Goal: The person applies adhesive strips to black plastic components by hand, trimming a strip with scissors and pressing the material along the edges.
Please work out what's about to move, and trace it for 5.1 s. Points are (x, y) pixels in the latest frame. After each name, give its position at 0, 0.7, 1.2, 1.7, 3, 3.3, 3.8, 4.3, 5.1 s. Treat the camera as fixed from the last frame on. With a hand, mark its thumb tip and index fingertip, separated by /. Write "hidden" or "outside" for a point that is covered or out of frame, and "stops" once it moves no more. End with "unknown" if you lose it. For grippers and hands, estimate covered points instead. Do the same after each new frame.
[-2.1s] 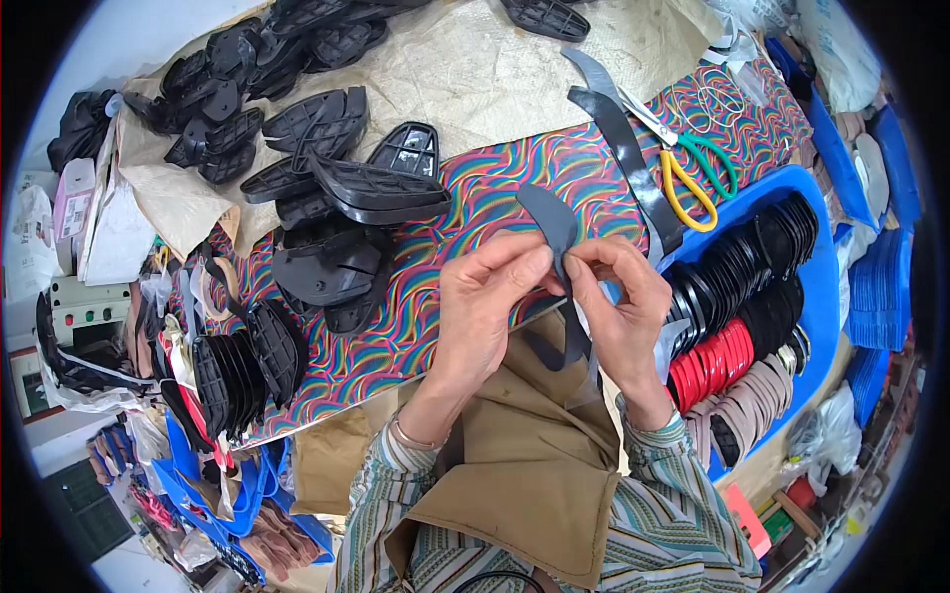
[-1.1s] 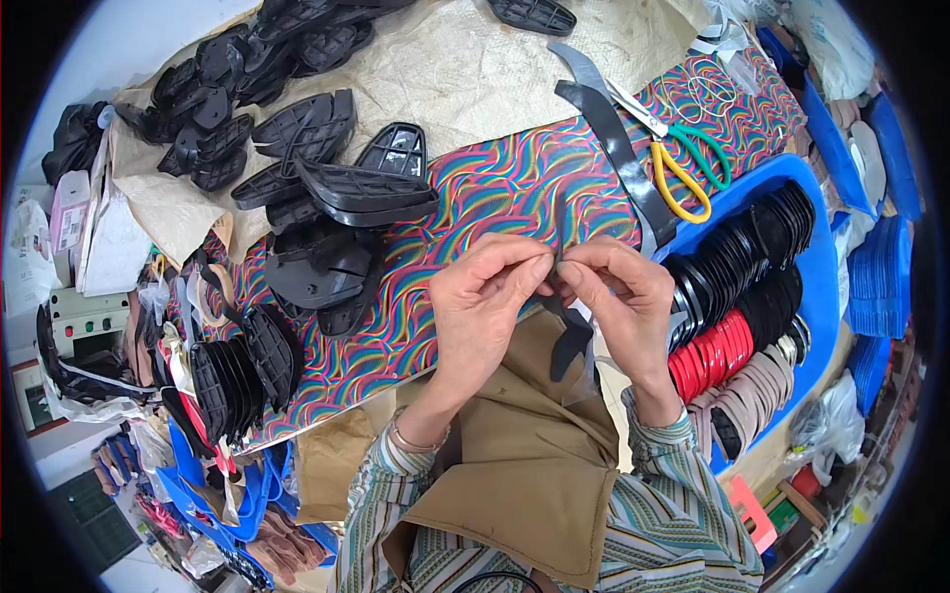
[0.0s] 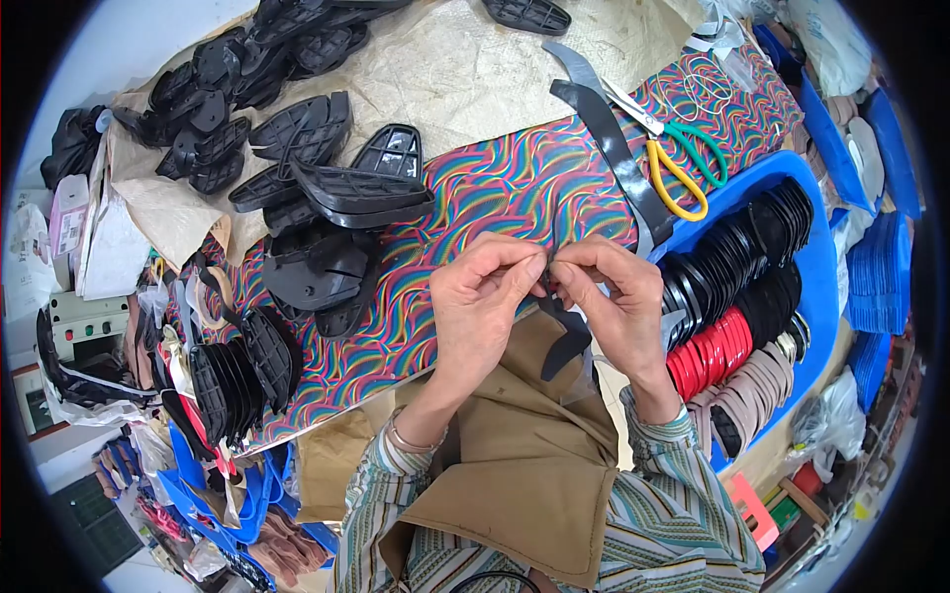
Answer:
left hand: (539, 264)/(542, 253) (537, 276)/(544, 265) (539, 275)/(543, 267) (544, 276)/(546, 268) (548, 291)/(550, 283) stops
right hand: (561, 270)/(560, 265) (563, 273)/(563, 268) (558, 277)/(560, 279) (572, 272)/(574, 258) (574, 283)/(569, 274) stops

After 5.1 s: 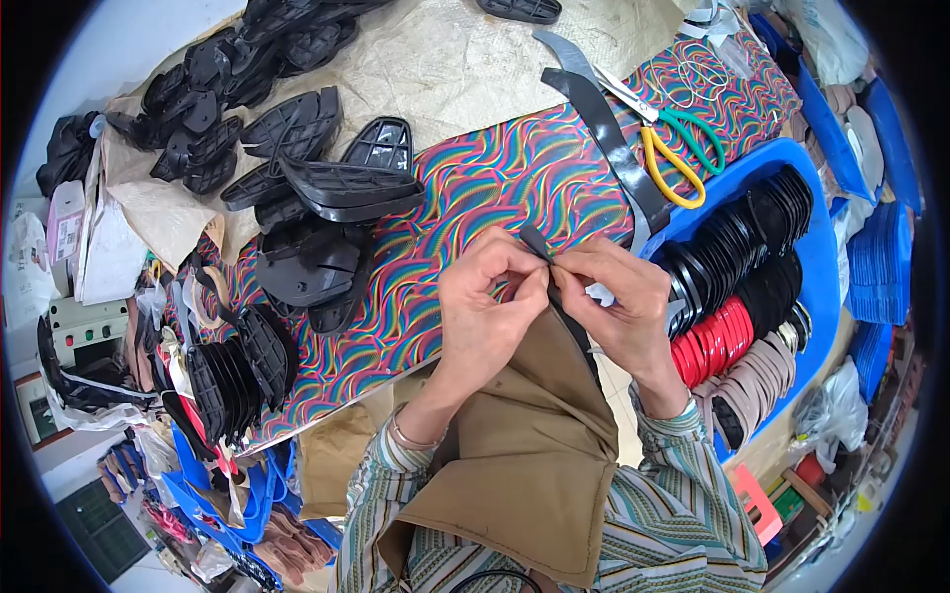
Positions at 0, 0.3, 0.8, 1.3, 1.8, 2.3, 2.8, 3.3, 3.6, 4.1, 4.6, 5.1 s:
curved dark gray strip: (552, 279) (548, 276) (545, 267) (528, 255) (538, 214) (547, 234) (567, 254) (555, 259) (560, 235) (554, 233) stops
left hand: (536, 279)/(539, 275) (542, 279)/(538, 278) (531, 267)/(529, 268) (484, 248)/(491, 244) (522, 241)/(518, 210) (551, 265)/(551, 252) (553, 276)/(556, 262) (544, 286)/(559, 263) (552, 272)/(555, 239) (544, 263)/(541, 218) (545, 253)/(542, 209) (544, 256)/(539, 208)
right hand: (565, 272)/(561, 260) (569, 276)/(565, 267) (562, 273)/(562, 257) (528, 313)/(518, 279) (562, 258)/(554, 242) (561, 235)/(546, 197) (557, 210)/(572, 225) (542, 220)/(559, 228) (595, 193)/(596, 203) (561, 244)/(559, 234) (566, 236)/(559, 232) (559, 240)/(557, 233)

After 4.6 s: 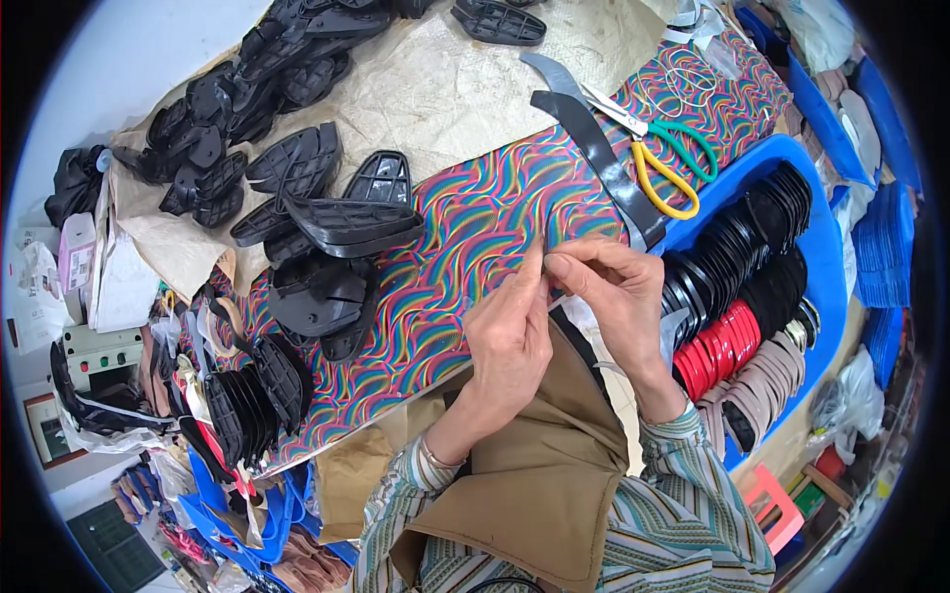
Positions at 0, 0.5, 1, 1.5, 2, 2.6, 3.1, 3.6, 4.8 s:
curved dark gray strip: (545, 252) (544, 252) (542, 249) (543, 247) (542, 248) (544, 246) (545, 270) (543, 278) (540, 304)
left hand: (539, 277)/(534, 235) (538, 280)/(532, 234) (538, 279)/(531, 233) (541, 277)/(531, 232) (538, 281)/(530, 235) (541, 285)/(531, 241) (537, 276)/(533, 247) (535, 274)/(535, 263) (528, 276)/(533, 276)
right hand: (557, 261)/(551, 257) (551, 265)/(549, 258) (553, 264)/(548, 257) (552, 262)/(548, 256) (551, 265)/(549, 255) (554, 265)/(550, 260) (554, 265)/(552, 263) (554, 271)/(556, 265) (554, 281)/(557, 276)

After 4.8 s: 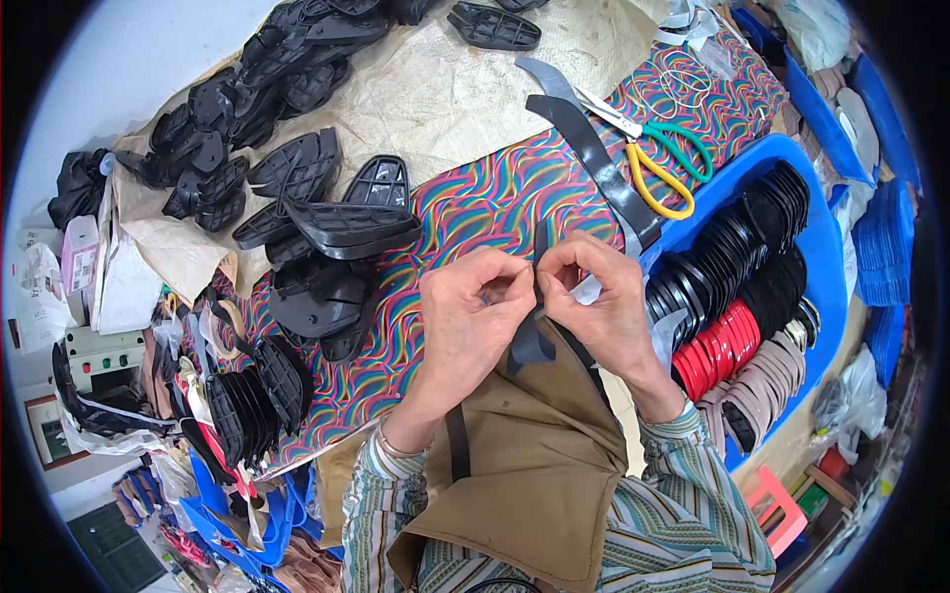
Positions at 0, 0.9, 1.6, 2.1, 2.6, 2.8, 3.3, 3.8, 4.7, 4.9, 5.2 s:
curved dark gray strip: (534, 304) (536, 304) (578, 250) (540, 306) (527, 302) (543, 312) (561, 331) (568, 326) (568, 324) (568, 322) (561, 308)
scissors with yellow and green handles: (638, 136) (638, 136) (638, 136) (638, 136) (638, 136) (638, 136) (666, 131) (626, 293) (612, 281) (606, 279) (602, 301)
left hand: (522, 276)/(527, 277) (524, 283)/(530, 279) (556, 298)/(548, 247) (513, 270)/(548, 252) (523, 278)/(539, 277) (541, 294)/(562, 283) (545, 285)/(586, 295) (547, 284)/(592, 297) (553, 286)/(593, 300) (563, 292)/(596, 306) (566, 292)/(597, 307)
right hand: (548, 282)/(551, 276) (547, 285)/(550, 280) (619, 200)/(619, 197) (585, 301)/(577, 259) (557, 361)/(548, 352) (661, 204)/(663, 178) (670, 171)/(673, 117) (650, 334)/(641, 280) (651, 331)/(630, 264) (644, 329)/(622, 263) (618, 354)/(613, 291)

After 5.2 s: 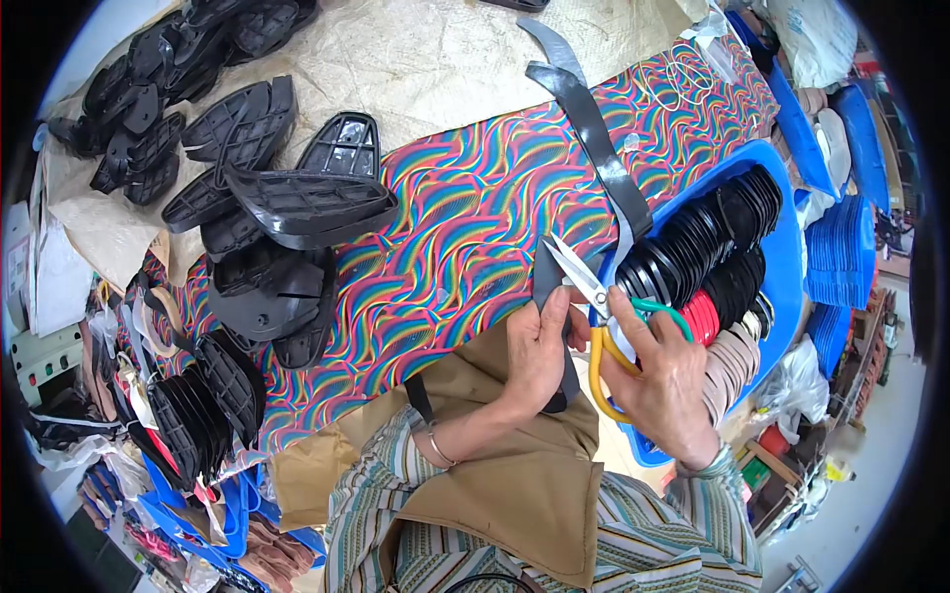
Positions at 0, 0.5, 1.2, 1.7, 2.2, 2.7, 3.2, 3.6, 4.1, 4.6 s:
curved dark gray strip: (552, 304) (553, 292) (557, 279) (496, 368) (539, 329) (538, 328) (549, 341) (557, 341) stops
scissors with yellow and green handles: (606, 304) (588, 316) (593, 329) (626, 332) (669, 159) stops
left hand: (561, 288)/(588, 304) (569, 298)/(580, 310) (547, 306)/(538, 251) (570, 362)/(596, 319) (526, 305)/(555, 273) (532, 312)/(565, 288) (534, 318)/(537, 293) (543, 313)/(550, 293) (540, 318)/(553, 305) (550, 316)/(553, 300)
right hand: (610, 355)/(614, 292) (581, 356)/(602, 302) (580, 362)/(607, 308) (587, 373)/(588, 321) (668, 189)/(687, 150) (572, 296)/(573, 269) (567, 307)/(581, 297) (571, 309)/(567, 291) (576, 302)/(566, 300) (576, 303)/(568, 300)

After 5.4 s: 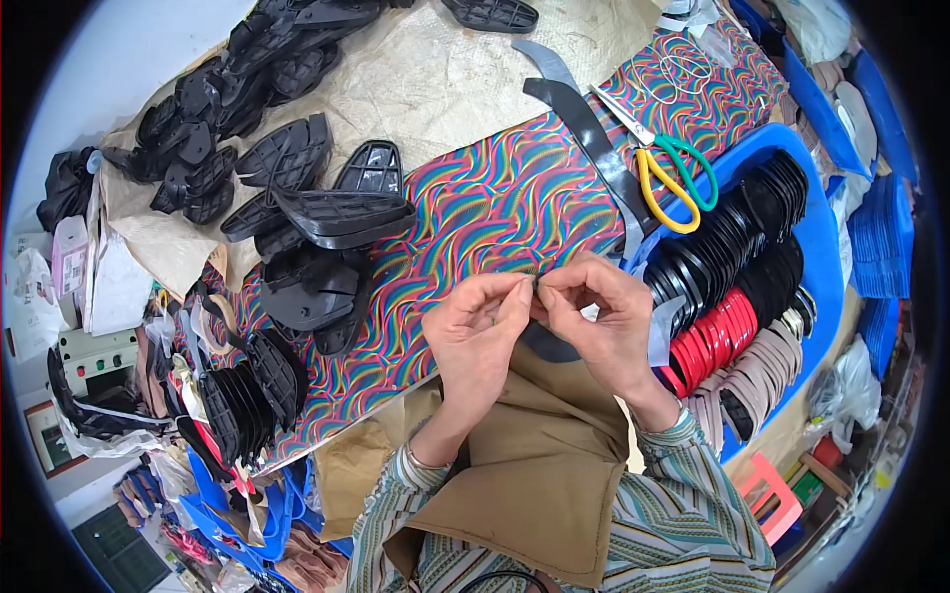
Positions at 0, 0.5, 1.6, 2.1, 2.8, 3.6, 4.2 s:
curved dark gray strip: (543, 332) (547, 336) (544, 342) (547, 342) (563, 340) stops
left hand: (526, 290)/(526, 277) (533, 298)/(532, 282) (539, 298)/(537, 289) (539, 299)/(537, 290) (545, 308)/(544, 295) (547, 302)/(545, 291) (533, 295)/(530, 283)
right hand: (547, 292)/(547, 290) (554, 300)/(552, 299) (549, 307)/(555, 303) (549, 308)/(559, 304) (566, 306)/(563, 299) (561, 306)/(566, 301) (580, 290)/(582, 284)

